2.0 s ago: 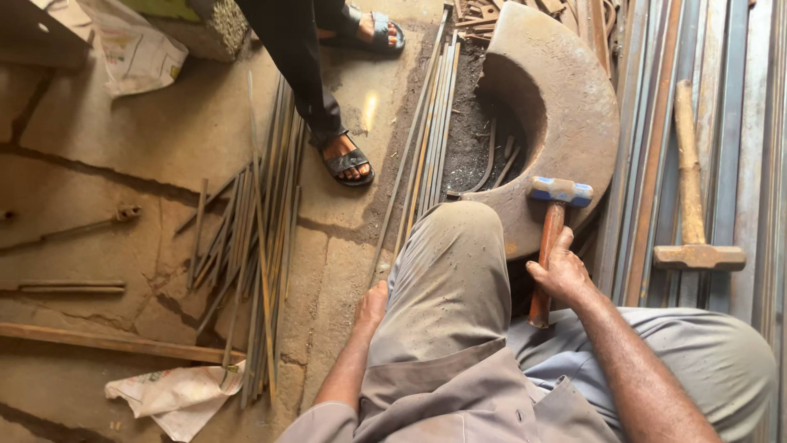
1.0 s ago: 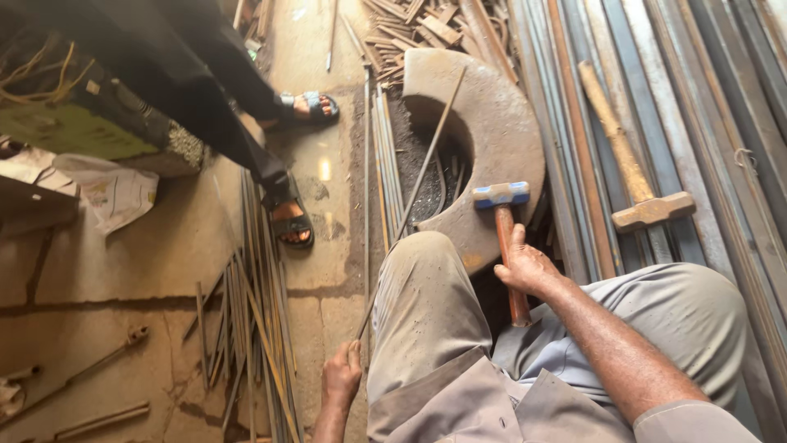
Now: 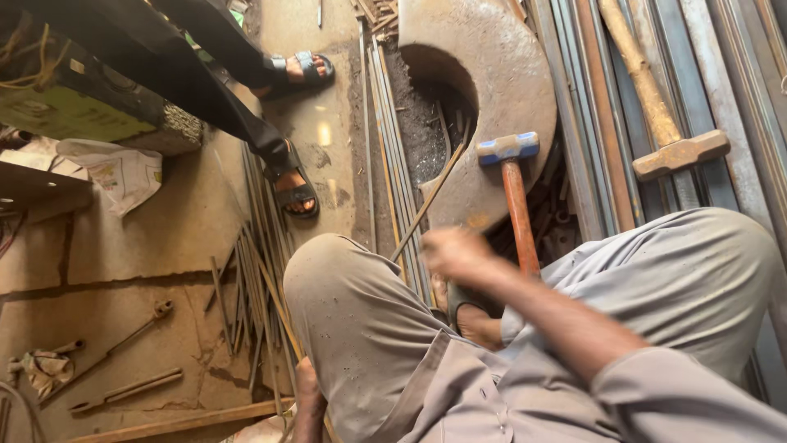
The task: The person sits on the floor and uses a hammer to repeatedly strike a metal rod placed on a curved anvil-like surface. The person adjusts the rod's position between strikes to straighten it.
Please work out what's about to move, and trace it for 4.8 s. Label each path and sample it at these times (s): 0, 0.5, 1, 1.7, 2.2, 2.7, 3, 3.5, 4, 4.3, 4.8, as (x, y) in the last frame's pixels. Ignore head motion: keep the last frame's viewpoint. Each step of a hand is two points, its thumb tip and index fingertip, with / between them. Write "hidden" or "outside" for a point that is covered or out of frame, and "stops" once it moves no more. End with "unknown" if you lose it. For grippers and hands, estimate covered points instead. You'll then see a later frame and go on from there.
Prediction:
blue-headed hammer with reddish handle: (515, 191) (522, 181) (488, 180) (505, 146) (522, 174) (539, 172) stops
thin square metal rod: (401, 249) (407, 241) (408, 240) (402, 247) (408, 239) (455, 156) (472, 122) (530, 116) (653, 67) (659, 66) (522, 116)
left hand: (330, 348)/(335, 344) (323, 343)/(318, 360) (325, 341)/(320, 360) (317, 352)/(315, 355) (326, 350)/(321, 359) (378, 277)/(379, 279) (407, 238)/(402, 230) (517, 151)/(520, 156) (631, 65)/(656, 67) (635, 60)/(663, 58) (512, 136)/(517, 146)
right hand: (421, 258)/(424, 248) (504, 187)/(510, 186) (489, 188)/(497, 175) (512, 176)/(515, 162) (508, 188)/(519, 191) (528, 227)/(544, 204) (525, 247)/(534, 220) (564, 228)/(543, 222) (708, 128)/(634, 135) (715, 114)/(646, 128) (556, 183)/(547, 192)

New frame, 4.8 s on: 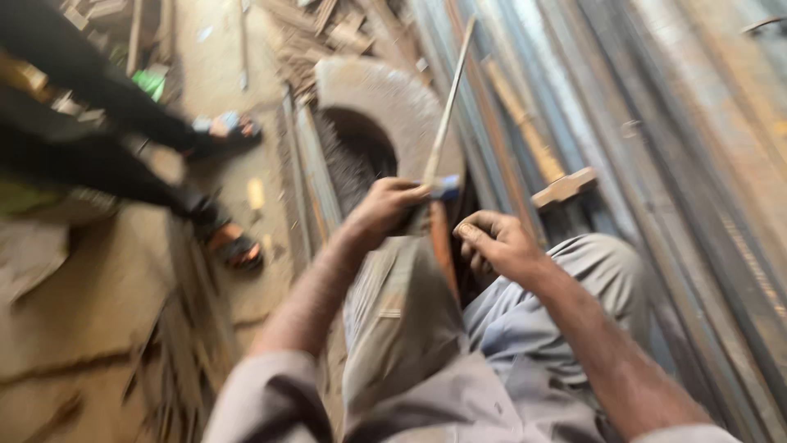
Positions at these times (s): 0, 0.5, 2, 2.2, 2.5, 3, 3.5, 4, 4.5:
blue-headed hammer with reddish handle: (440, 230) (435, 227) (434, 218) (444, 218) (453, 215) (453, 215) (453, 215) (453, 215) (439, 224)
thin square metal rod: (432, 169) (399, 181) (395, 185) (390, 156) (418, 169) (528, 138) (527, 125) (512, 136) (389, 185)
left hand: (425, 187)/(432, 195) (330, 307)/(336, 308) (332, 312)/(339, 318) (335, 255)/(336, 264) (407, 203)/(410, 204) (523, 145)/(537, 148) (513, 135)/(535, 130) (497, 132)/(515, 132) (316, 291)/(322, 293)
right hand: (465, 225)/(460, 233) (425, 248)/(439, 237) (432, 236)/(446, 247) (432, 238)/(455, 225) (450, 266)/(443, 263) (546, 206)/(508, 207) (576, 184)/(530, 194) (553, 197)/(512, 213) (432, 252)/(454, 233)

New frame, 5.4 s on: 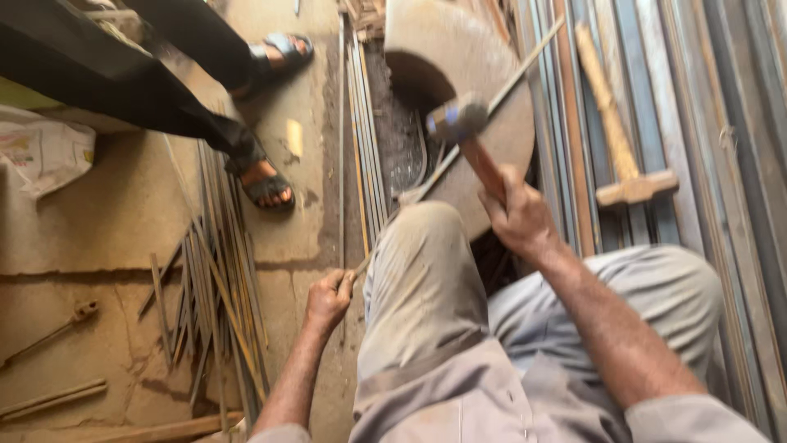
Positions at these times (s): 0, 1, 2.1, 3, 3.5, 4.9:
blue-headed hammer with reddish handle: (487, 170) (507, 209) (507, 210) (491, 209) (500, 217) (558, 118)
thin square metal rod: (443, 166) (434, 143) (126, 173) (342, 272) (343, 282) (343, 280)
left hand: (352, 272)/(352, 275) (346, 261)/(340, 264) (258, 265)/(243, 256) (301, 319)/(292, 335) stops
right hand: (484, 198)/(496, 176) (477, 196)/(497, 190) (198, 195)/(182, 183) (475, 235)/(501, 218) (490, 224)/(491, 233) (538, 165)/(559, 148)

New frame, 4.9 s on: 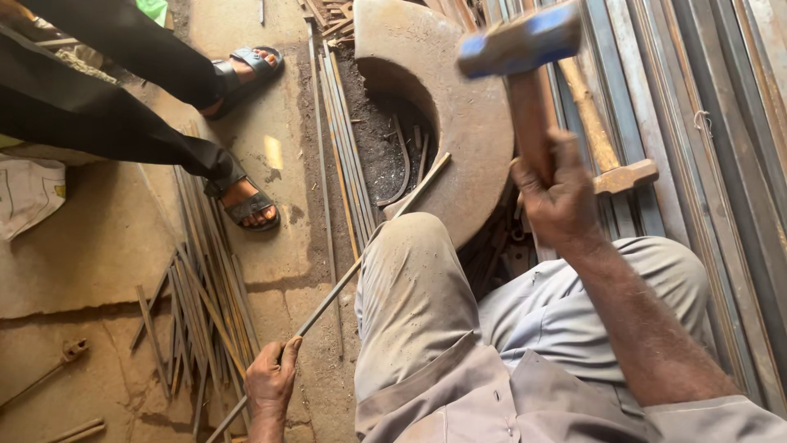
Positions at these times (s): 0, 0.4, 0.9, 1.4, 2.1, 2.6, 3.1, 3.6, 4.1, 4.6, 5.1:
blue-headed hammer with reddish handle: (532, 123) (506, 161) (492, 169) (529, 116) (498, 152) (498, 207) (501, 211) (542, 235) stops
thin square metal rod: (334, 293) (337, 288) (337, 290) (333, 295) (336, 293) (417, 164) (432, 110) (523, 158) (605, 134) (619, 128) (638, 136)
left hand: (299, 342)/(288, 355) (300, 338)/(285, 354) (303, 339)/(291, 357) (305, 341)/(287, 355) (308, 342)/(292, 354) (353, 264)/(349, 255) (355, 219)/(352, 218) (521, 164)/(528, 166) (584, 109)/(601, 115) (594, 110)/(613, 114) (616, 137)/(642, 137)
right hand: (517, 169)/(537, 149) (501, 186)/(511, 180) (486, 185)/(505, 170) (514, 147)/(537, 129) (503, 178)/(520, 152) (479, 228)/(496, 226) (478, 238)/(489, 214) (541, 261)/(506, 262) (658, 198)/(593, 195) (680, 191)/(619, 209) (697, 206)/(625, 219)

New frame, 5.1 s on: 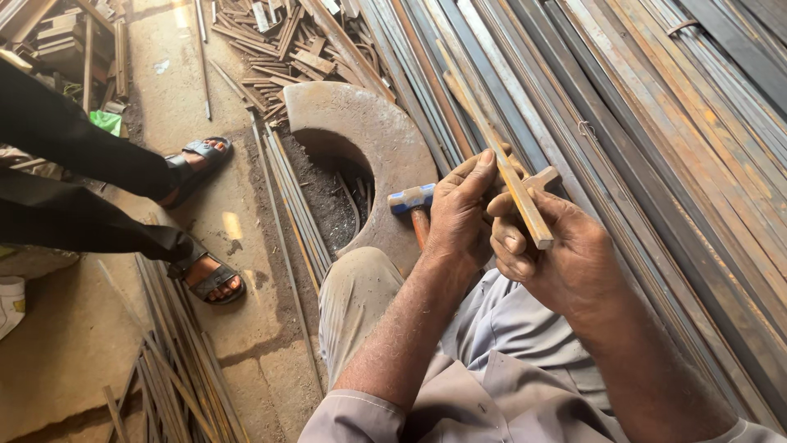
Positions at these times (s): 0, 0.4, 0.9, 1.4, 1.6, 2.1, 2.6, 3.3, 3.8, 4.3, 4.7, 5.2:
blue-headed hammer with reddish handle: (421, 226) (421, 226) (421, 226) (407, 232) (384, 222) (375, 218) (399, 244) (400, 249) (402, 248) (405, 248) (412, 245) (415, 241)
thin square metal rod: (494, 148) (488, 147) (369, 197) (380, 190) (381, 192) (377, 208) (376, 192) (301, 309) (198, 393) (187, 380) hidden hidden
left hand: (484, 153)/(507, 149) (479, 159)/(503, 149) (338, 246)/(348, 244) (340, 291)/(343, 292) (341, 292)/(344, 289) (337, 300)/(339, 302) (329, 327)/(333, 332) outside outside outside (327, 384)/(315, 390) (322, 360)/(315, 361)
right hand: (545, 189)/(498, 210) (543, 192)/(495, 211) (453, 252)/(453, 251) (413, 236)/(421, 239) (416, 234)/(419, 230) (402, 235)/(409, 215) (412, 256)/(435, 247) (415, 257)/(436, 210) (423, 254)/(440, 213) (431, 260)/(445, 237) (427, 266)/(447, 243) (426, 270)/(446, 248)

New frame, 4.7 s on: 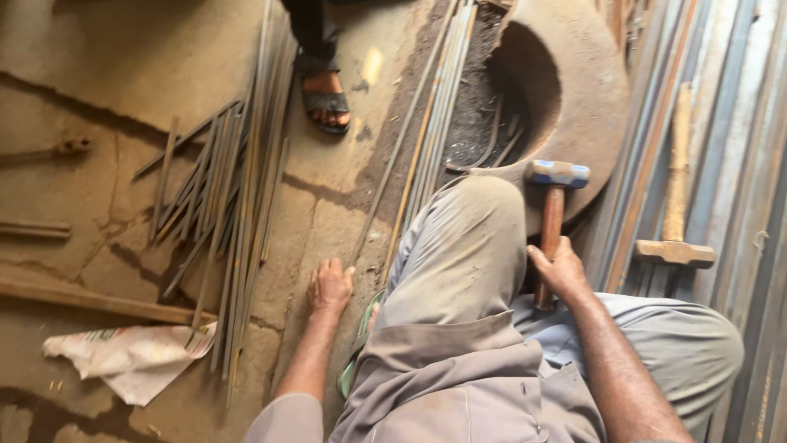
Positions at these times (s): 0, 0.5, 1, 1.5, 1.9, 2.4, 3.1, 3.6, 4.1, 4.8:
blue-headed hammer with reddish handle: (552, 218) (546, 216) (549, 217) (544, 216) (538, 219) (536, 218) (541, 240) (541, 240) (535, 239) (571, 191)
thin rusty square metal rod: (418, 154) (418, 154) (418, 154) (418, 148) (400, 156) (456, 99) (480, 155) (418, 174) (355, 216) (360, 228)
left hand: (354, 265)/(340, 261) (367, 244)/(359, 240) (388, 257)/(387, 248) (388, 262)/(381, 255) (359, 256)/(358, 264) (384, 194)/(383, 203) (339, 235)/(326, 242) (340, 208)/(341, 220) (307, 228)/(299, 239) (318, 241)/(291, 256)
right hand: (523, 242)/(552, 236) (517, 244)/(545, 240) (520, 245)/(547, 241) (515, 243)/(540, 243) (509, 247)/(534, 245) (506, 243)/(533, 243) (551, 167)/(547, 163) (502, 176)/(506, 173) (516, 252)/(522, 249) (553, 207)/(576, 195)

